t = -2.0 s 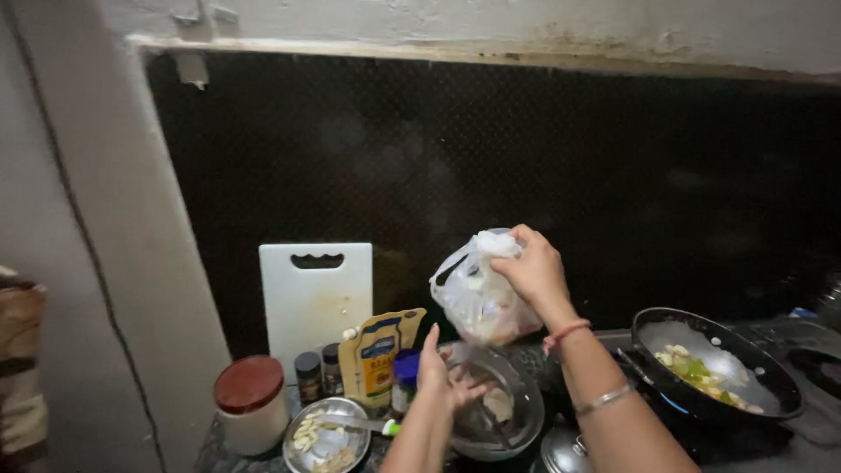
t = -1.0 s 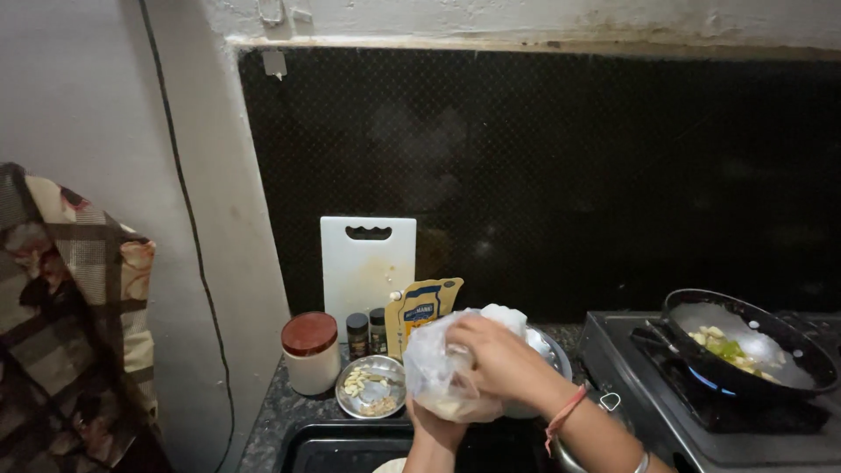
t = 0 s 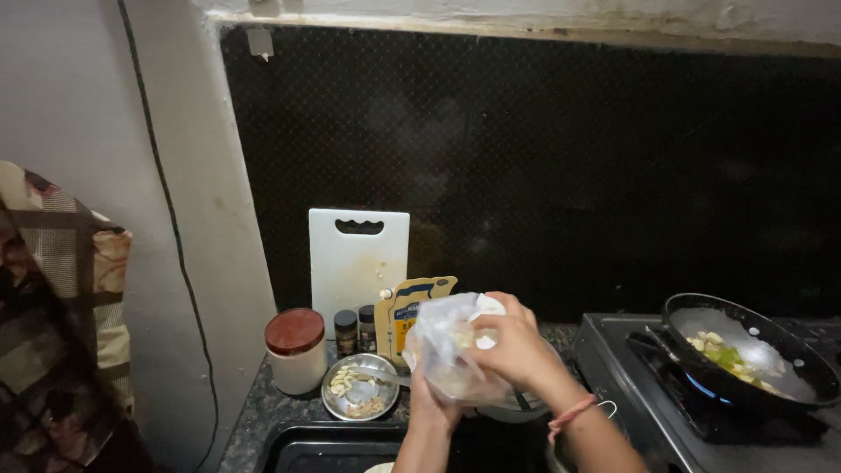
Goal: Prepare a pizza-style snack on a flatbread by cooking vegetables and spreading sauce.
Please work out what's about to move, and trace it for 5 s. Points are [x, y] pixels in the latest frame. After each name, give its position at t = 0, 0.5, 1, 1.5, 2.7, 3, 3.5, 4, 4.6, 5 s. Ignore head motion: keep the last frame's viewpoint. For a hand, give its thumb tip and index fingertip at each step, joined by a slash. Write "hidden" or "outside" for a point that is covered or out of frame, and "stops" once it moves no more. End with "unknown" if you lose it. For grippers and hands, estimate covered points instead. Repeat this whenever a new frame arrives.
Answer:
translucent plastic bag of corn and vegetables: [453, 349] [455, 349] [435, 340] [443, 339] [433, 327] [431, 322] [426, 324] [422, 338] [427, 335] [435, 338]
small clear and orange cheese packet: hidden [491, 326] [534, 308] [497, 373] stops
left hand: [422, 342]/[446, 333] [400, 342]/[419, 329] [375, 352]/[388, 335] [415, 331]/[426, 319] [423, 324]/[443, 309] [425, 320]/[439, 307] [424, 322]/[433, 311] [379, 342]/[417, 320] [394, 343]/[421, 317] [393, 330]/[426, 308]
right hand: [470, 355]/[469, 328] [471, 327]/[470, 316] [544, 317]/[537, 313] [508, 319]/[516, 303] [436, 338]/[432, 330] [417, 335]/[409, 324] [423, 332]/[423, 328] [432, 341]/[434, 330] [436, 347]/[425, 330] [445, 362]/[429, 345]

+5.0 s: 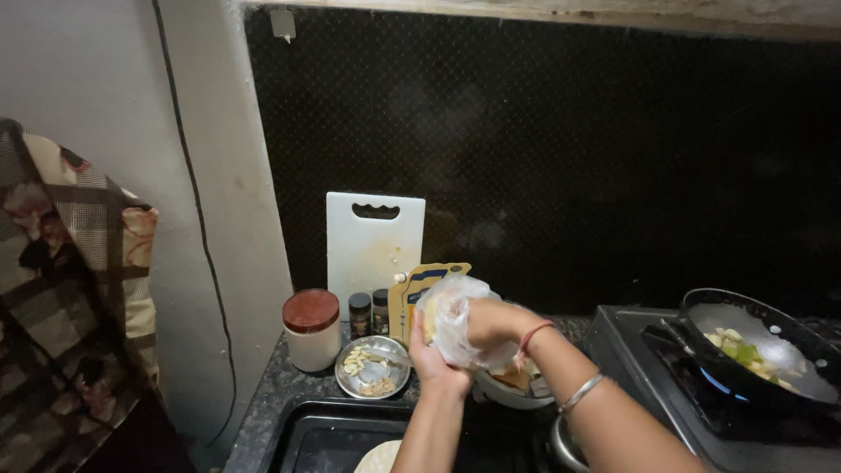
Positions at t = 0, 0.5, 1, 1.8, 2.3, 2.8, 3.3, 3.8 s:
translucent plastic bag of corn and vegetables: [455, 322] [473, 319] [491, 314] [512, 314] [585, 315] [662, 323] [665, 275] [668, 270]
handful of corn and chopped vegetables: hidden hidden hidden hidden [592, 285] [697, 300] [771, 310] [752, 361]
left hand: [414, 312]/[447, 292] [429, 311]/[456, 296] [459, 312]/[484, 297] [471, 311]/[496, 293] [533, 309]/[564, 288] [606, 309]/[639, 288] [609, 267]/[625, 251] [612, 259]/[630, 241]
right hand: [464, 346]/[449, 329] [473, 311]/[463, 309] [484, 333]/[469, 310] [514, 313]/[512, 306] [605, 302]/[597, 297] [702, 310]/[685, 307] [752, 290]/[745, 300] [788, 296]/[764, 284]

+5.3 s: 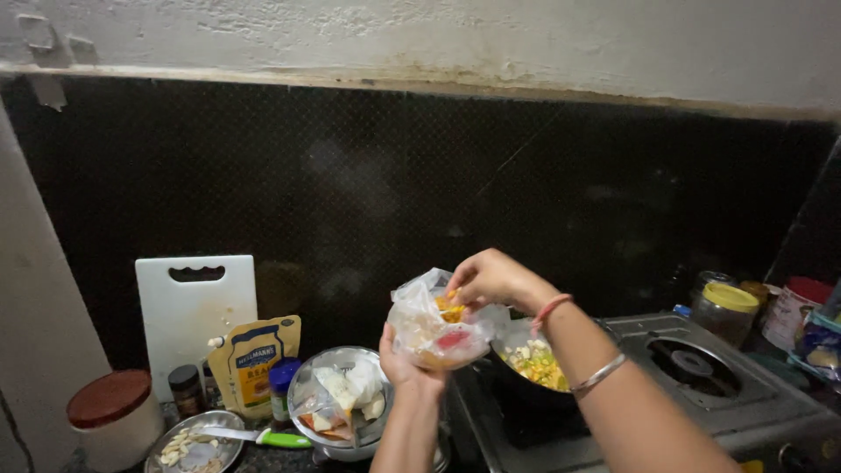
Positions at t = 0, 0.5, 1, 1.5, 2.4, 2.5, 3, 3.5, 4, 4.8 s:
translucent plastic bag of corn and vegetables: [438, 323] [423, 318] [384, 302] [394, 345] stops
metal fork: hidden hidden hidden hidden [363, 410] [363, 411] [376, 395] [566, 309] [580, 340] [558, 349]
handful of corn and chopped vegetables: [451, 307] [551, 371] hidden hidden hidden hidden hidden hidden hidden hidden
left hand: [387, 327]/[411, 302] [375, 326]/[397, 300] [363, 303]/[390, 294] [308, 343]/[317, 345] [312, 349]/[329, 343] [311, 351]/[328, 346] [308, 347]/[326, 340] [405, 317]/[424, 309] [451, 312]/[463, 303] [462, 307]/[472, 297]
right hand: [458, 304]/[452, 298] [547, 298]/[542, 291] [402, 304]/[397, 283] [390, 327]/[381, 314] [357, 438]/[376, 421] [356, 441]/[374, 420] [384, 384]/[391, 382] [588, 300]/[587, 302] [607, 321]/[603, 320] [584, 335]/[582, 335]

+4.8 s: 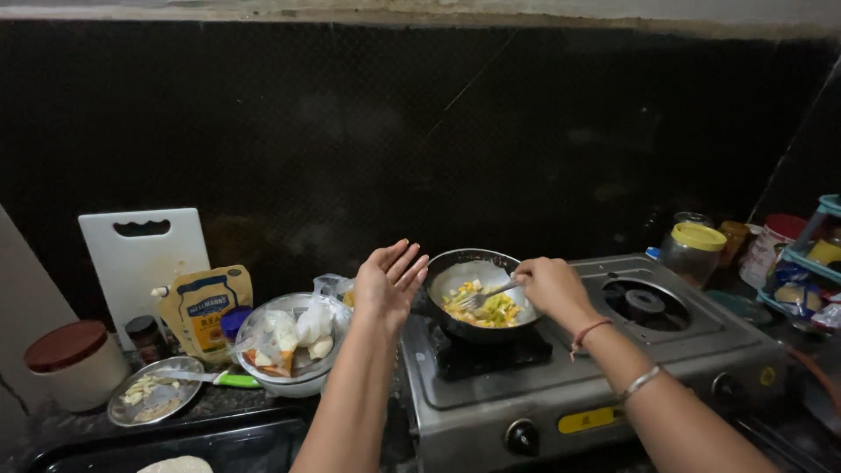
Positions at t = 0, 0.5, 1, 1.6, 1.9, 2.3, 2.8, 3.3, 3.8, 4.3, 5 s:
metal fork: [494, 292] [518, 301] [511, 277] [519, 283] [508, 299] [510, 266] [496, 293] [490, 287] [499, 293] [528, 295] [516, 285]
left hand: [389, 250]/[406, 242] [400, 250]/[417, 244] [398, 254]/[416, 247] [397, 255]/[415, 246] [398, 254]/[416, 246] [396, 255]/[412, 246] [394, 255]/[412, 246] [391, 257]/[410, 248] [391, 260]/[408, 252] [396, 262]/[415, 253] [409, 263]/[427, 255]
right hand: [519, 278]/[519, 278] [539, 284]/[535, 283] [525, 267]/[520, 265] [529, 270]/[527, 269] [531, 276]/[527, 273] [534, 262]/[529, 258] [525, 286]/[512, 279] [523, 274]/[507, 269] [533, 276]/[519, 270] [550, 281]/[548, 280] [541, 281]/[539, 282]

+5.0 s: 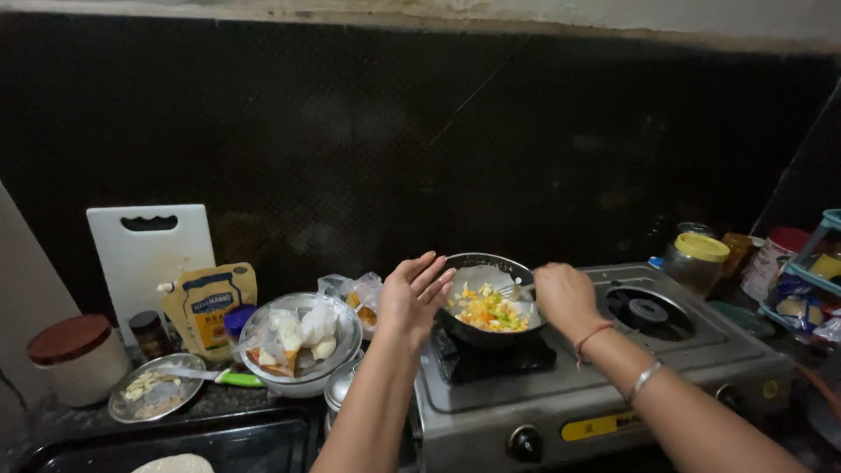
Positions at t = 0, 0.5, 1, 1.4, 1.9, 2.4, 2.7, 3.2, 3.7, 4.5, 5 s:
metal fork: [520, 286] [526, 283] [524, 296] [536, 276] [503, 308] [534, 291] [527, 307] [524, 279] [563, 316] [302, 290] [305, 347]
left hand: [416, 262]/[433, 255] [409, 261]/[427, 253] [405, 266]/[423, 258] [395, 272]/[415, 263] [394, 272]/[412, 263] [390, 276]/[409, 266] [391, 274]/[410, 265] [389, 274]/[407, 267] [379, 274]/[400, 267] [230, 291]/[255, 278] [170, 305]/[195, 297]
right hand: [546, 283]/[544, 284] [544, 291]/[536, 284] [565, 284]/[539, 275] [551, 279]/[546, 272] [523, 302]/[512, 298] [554, 290]/[545, 288] [554, 297]/[554, 296] [543, 282]/[532, 275] [596, 337]/[581, 318] [331, 314]/[324, 304] [320, 353]/[320, 339]

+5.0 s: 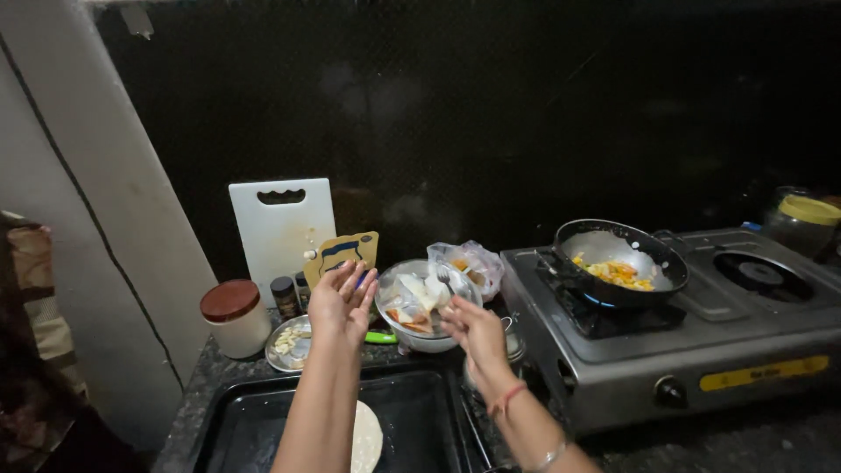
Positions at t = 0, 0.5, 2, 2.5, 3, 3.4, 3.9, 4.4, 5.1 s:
metal fork: [442, 307] hidden [310, 454] [309, 468] outside outside outside [320, 446] [330, 472]
left hand: [342, 268]/[353, 262] [353, 280]/[367, 274] [273, 432]/[281, 415] [273, 431]/[281, 414] [274, 431]/[280, 414] [275, 431]/[280, 415] [274, 432]/[280, 415] [279, 434]/[281, 417] [284, 435]/[284, 419]
right hand: [459, 312]/[451, 301] [465, 355]/[458, 346] outside/[314, 462] outside outside outside outside outside/[324, 459] outside

